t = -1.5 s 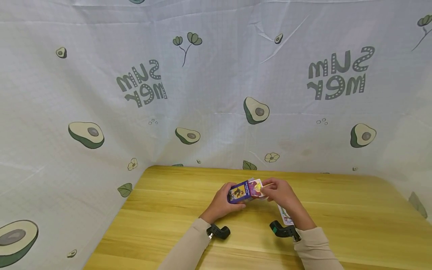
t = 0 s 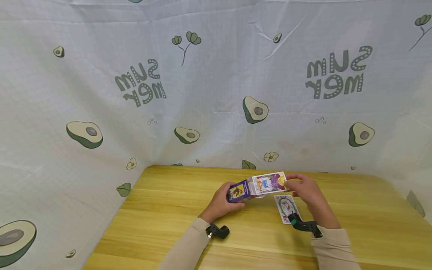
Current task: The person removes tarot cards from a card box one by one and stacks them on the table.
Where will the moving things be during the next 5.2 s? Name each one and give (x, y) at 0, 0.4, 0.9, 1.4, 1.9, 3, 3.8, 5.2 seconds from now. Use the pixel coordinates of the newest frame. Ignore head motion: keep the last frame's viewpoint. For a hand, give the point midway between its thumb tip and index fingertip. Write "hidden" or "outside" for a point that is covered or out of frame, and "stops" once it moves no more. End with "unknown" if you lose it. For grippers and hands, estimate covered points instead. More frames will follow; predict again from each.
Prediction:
purple and yellow tarot card: (270, 183) (278, 182) (282, 185) (283, 195) (288, 203) stops
right hand: (293, 182) (302, 181) (307, 180) (304, 184) (304, 191) (302, 196) (300, 196) (299, 199)

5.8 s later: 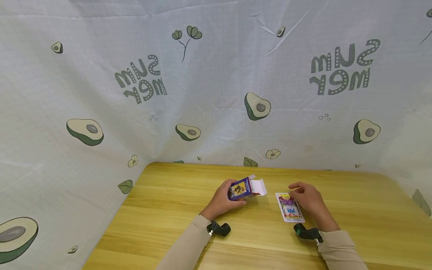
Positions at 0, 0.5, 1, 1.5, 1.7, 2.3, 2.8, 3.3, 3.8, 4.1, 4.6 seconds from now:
right hand: (299, 192) (293, 186) (283, 181) (269, 180) (266, 182) (264, 186) (263, 187) (263, 189) (264, 189) (266, 187) (273, 184)

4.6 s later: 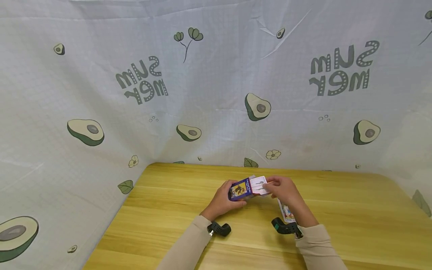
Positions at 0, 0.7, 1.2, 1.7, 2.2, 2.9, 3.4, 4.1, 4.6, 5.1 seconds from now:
pale white tarot card: (259, 185) (263, 184) (268, 183) (277, 179) (282, 180) (287, 187) (292, 190) (293, 197) (293, 201) (292, 204)
right hand: (273, 185) (281, 183) (289, 181) (299, 179) (303, 179) (305, 180) (309, 181) (309, 186) (306, 189) (305, 192)

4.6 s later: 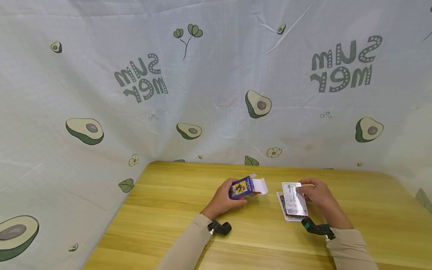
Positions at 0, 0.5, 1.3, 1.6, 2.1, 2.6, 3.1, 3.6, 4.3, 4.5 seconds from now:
right hand: (307, 187) (306, 190) (305, 191) (304, 192) (304, 194) (304, 196) (304, 196) (302, 191) (289, 183) (285, 183)

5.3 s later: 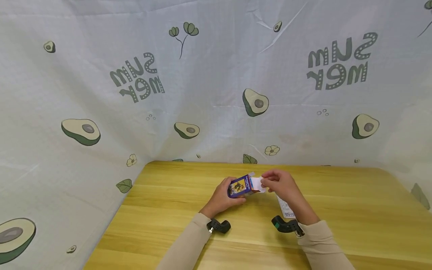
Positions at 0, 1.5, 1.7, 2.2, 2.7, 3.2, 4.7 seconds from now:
blue tarot card: hidden hidden hidden (253, 181) (255, 182) (258, 182) (267, 180)
right hand: (271, 179) (263, 186) (263, 187) (264, 186) (267, 183) (272, 181) (290, 177)

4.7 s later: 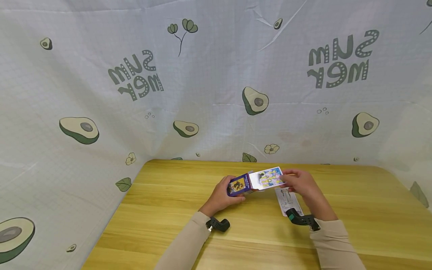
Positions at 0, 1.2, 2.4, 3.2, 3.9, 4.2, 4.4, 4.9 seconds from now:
blue tarot card: (267, 178) (285, 187) (291, 198) (290, 200) stops
right hand: (290, 176) (305, 178) (302, 185) (301, 188) (300, 189) (299, 191) (300, 190) (295, 188)

